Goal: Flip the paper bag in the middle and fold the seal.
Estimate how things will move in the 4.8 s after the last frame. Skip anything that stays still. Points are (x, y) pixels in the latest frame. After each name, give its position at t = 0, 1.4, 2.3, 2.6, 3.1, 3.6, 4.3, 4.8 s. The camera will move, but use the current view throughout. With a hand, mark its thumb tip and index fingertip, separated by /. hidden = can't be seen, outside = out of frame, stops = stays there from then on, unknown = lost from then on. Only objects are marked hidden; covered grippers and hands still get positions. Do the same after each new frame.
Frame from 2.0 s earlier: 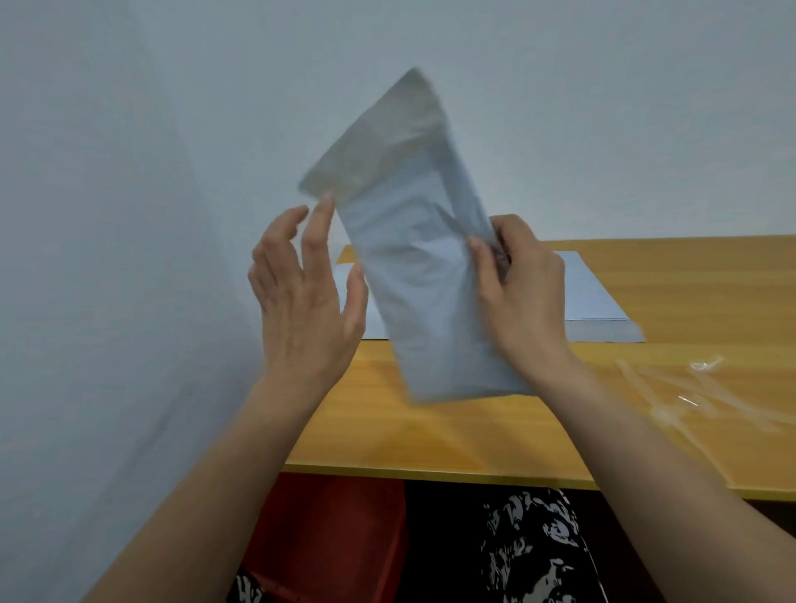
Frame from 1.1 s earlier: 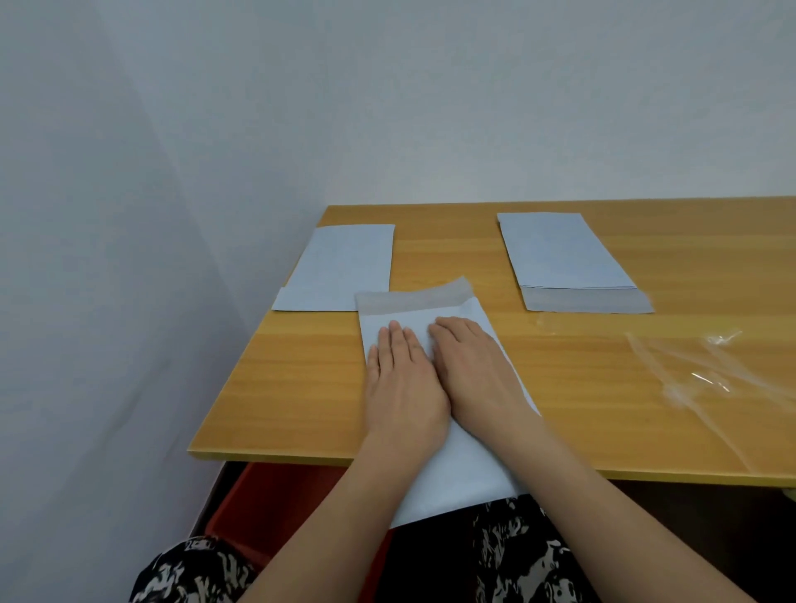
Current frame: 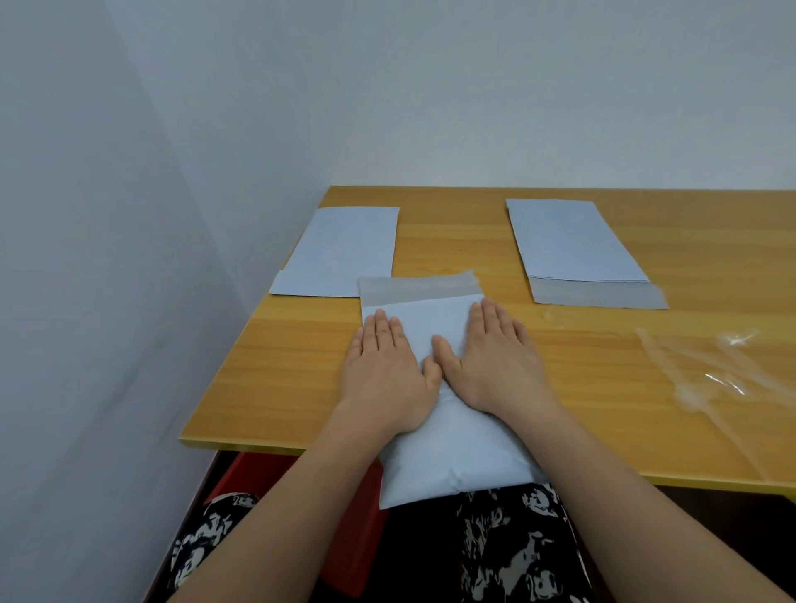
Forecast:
white mailer bag: (442, 385) (444, 406) (438, 414) (443, 414) stops
left hand: (429, 351)/(390, 311) (382, 328)/(372, 326) (381, 320)/(360, 293) (373, 320)/(369, 303) (370, 322)/(364, 316) (358, 323)/(360, 321) (343, 325)/(362, 326) (364, 331)/(364, 330)
right hand: (438, 335)/(479, 299) (471, 321)/(462, 314) (456, 307)/(469, 265) (464, 307)/(477, 267) (466, 310)/(477, 316) (468, 309)/(462, 307) (486, 310)/(467, 308) (463, 314)/(464, 315)

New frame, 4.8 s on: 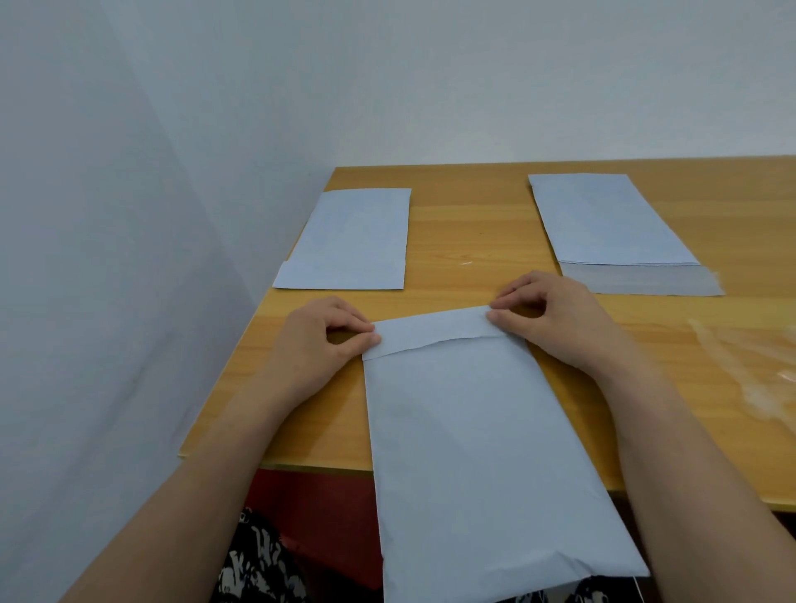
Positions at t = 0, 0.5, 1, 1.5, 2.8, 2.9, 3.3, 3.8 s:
left hand: (377, 330)/(377, 329) (379, 326)/(381, 302) (380, 347)/(384, 308) (403, 345)/(390, 312) (406, 349)/(384, 313) (407, 349)/(384, 314) (391, 329)/(381, 332) (382, 318)/(374, 323)
right hand: (489, 309)/(490, 310) (492, 316)/(489, 303) (388, 346)/(389, 316) (392, 358)/(390, 313) (445, 347)/(487, 301) (448, 346)/(490, 300) (459, 341)/(512, 300) (487, 303)/(511, 276)

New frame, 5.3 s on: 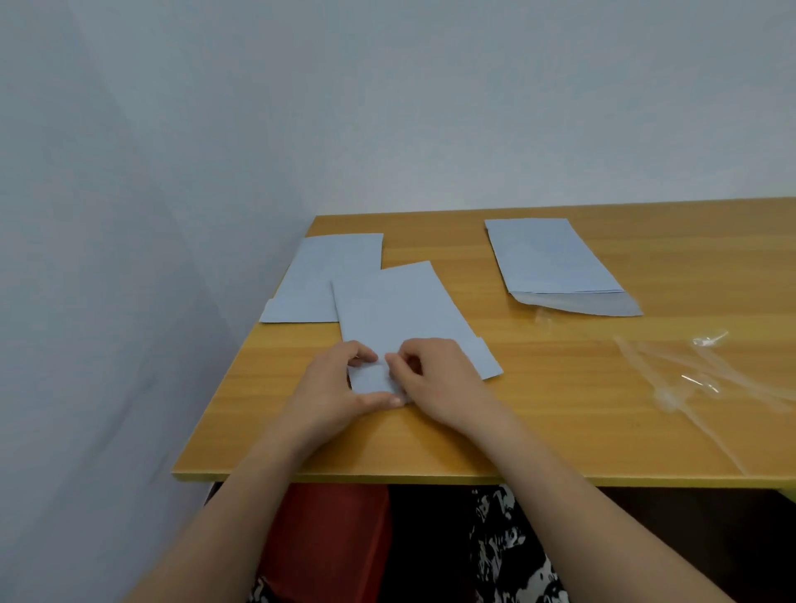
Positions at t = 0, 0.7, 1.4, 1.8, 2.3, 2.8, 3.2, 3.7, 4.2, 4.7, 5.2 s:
clear plastic backing strip: hidden hidden hidden hidden hidden hidden (380, 381) (407, 376) (416, 374) (437, 360) (479, 330)
left hand: (405, 396)/(381, 356) (373, 387)/(367, 370) (360, 396)/(361, 397) (358, 402)/(357, 404) (363, 400)/(357, 404) (363, 403)/(357, 405) (363, 404)/(358, 405) (361, 405)/(358, 402) (394, 388)/(375, 388) stops
right hand: (389, 352)/(403, 379) (407, 363)/(401, 335) (408, 383)/(414, 381) (368, 379)/(371, 374) (356, 378)/(358, 384) (358, 369)/(360, 376) (384, 355)/(388, 364) (413, 350)/(416, 360) (414, 353)/(418, 361) (437, 341)/(438, 351) (489, 312)/(489, 324)

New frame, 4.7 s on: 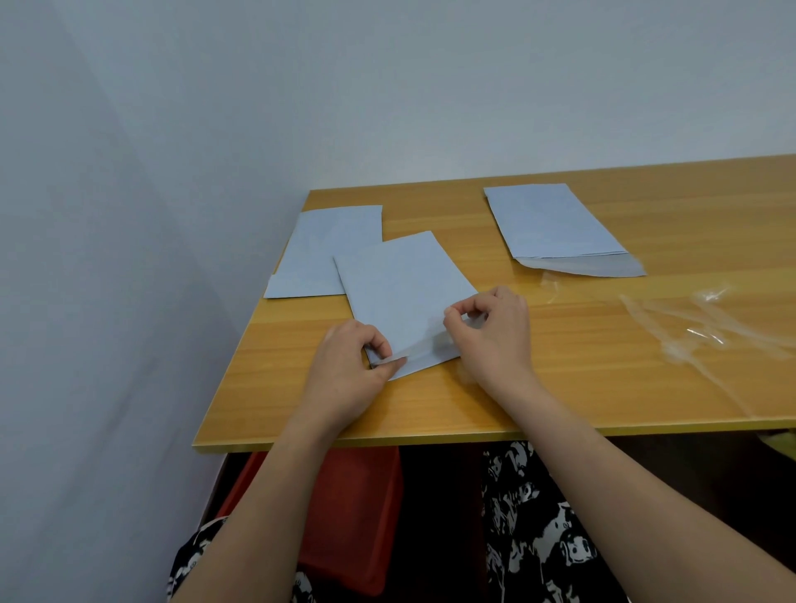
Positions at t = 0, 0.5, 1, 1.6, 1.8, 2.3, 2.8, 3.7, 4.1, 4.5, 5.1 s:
clear plastic backing strip: (450, 323) (491, 292) (542, 286) (578, 281) (589, 283) (558, 288) stops
left hand: (406, 355)/(392, 356) (406, 355)/(392, 356) (404, 356)/(392, 356) (404, 355)/(391, 358) (404, 355)/(390, 358) (402, 356)/(388, 358) (398, 355)/(381, 356) (376, 336)/(366, 345) (371, 340)/(369, 337) (359, 342)/(368, 338) (379, 388)/(378, 360)
right hand: (448, 307)/(449, 316) (499, 275)/(498, 288) (575, 275)/(558, 280) (642, 268)/(633, 267) (638, 264)/(627, 257) (561, 277)/(560, 242) (472, 319)/(486, 325) (479, 315)/(493, 322) (485, 317)/(492, 314) (505, 318)/(493, 305) (387, 378)/(372, 338)

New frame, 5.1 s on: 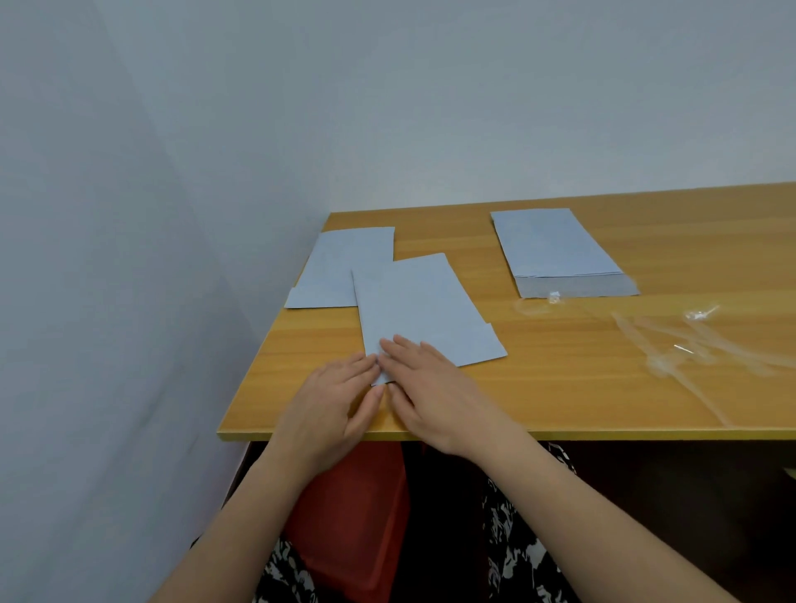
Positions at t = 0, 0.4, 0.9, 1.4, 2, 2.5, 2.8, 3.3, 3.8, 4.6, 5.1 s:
left hand: (381, 387)/(382, 365) (381, 387)/(381, 363) (374, 381)/(381, 367) (399, 385)/(402, 370) (414, 367)/(401, 341) (417, 389)/(395, 342) (416, 385)/(395, 341) (419, 389)/(405, 345) (417, 387)/(397, 344) (415, 376)/(402, 340) (402, 368)/(375, 336)
right hand: (389, 379)/(377, 344) (386, 387)/(376, 350) (392, 397)/(393, 346) (409, 392)/(407, 345) (414, 385)/(408, 344) (417, 378)/(419, 338) (443, 363)/(457, 326) (440, 381)/(440, 341) (477, 362)/(489, 333) (460, 350)/(469, 316) (447, 367)/(473, 327)

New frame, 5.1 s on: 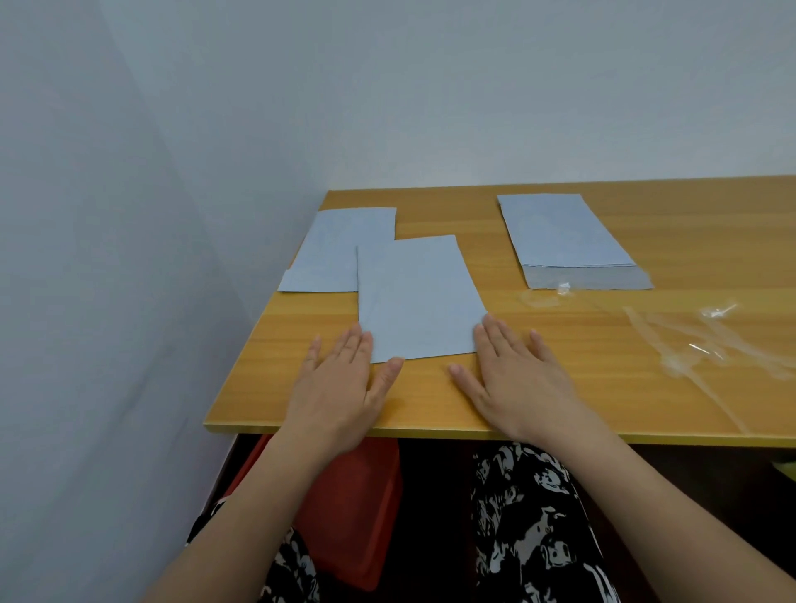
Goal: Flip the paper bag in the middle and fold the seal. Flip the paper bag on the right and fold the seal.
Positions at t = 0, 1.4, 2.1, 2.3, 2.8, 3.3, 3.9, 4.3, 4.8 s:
white mailer bag: (418, 295) (458, 230) stops
white mailer bag: (566, 237) (566, 237) (567, 237) (566, 235) (575, 231) (523, 162) (385, 241) (361, 306) (366, 308)
left hand: (404, 362)/(375, 326) (396, 266)/(381, 249) (498, 234)/(500, 227) (521, 254)/(520, 250) (534, 235)/(537, 231) (504, 142)/(510, 145) (353, 224)/(354, 229) (337, 320)/(333, 334) (341, 317)/(318, 322)
right hand: (452, 362)/(479, 318) (437, 267)/(439, 247) (580, 278)/(568, 272) (578, 277)/(566, 276) (591, 282)/(579, 277) (606, 280)/(592, 273) (531, 269)/(513, 242) (440, 307)/(434, 296) (438, 320)/(431, 317)

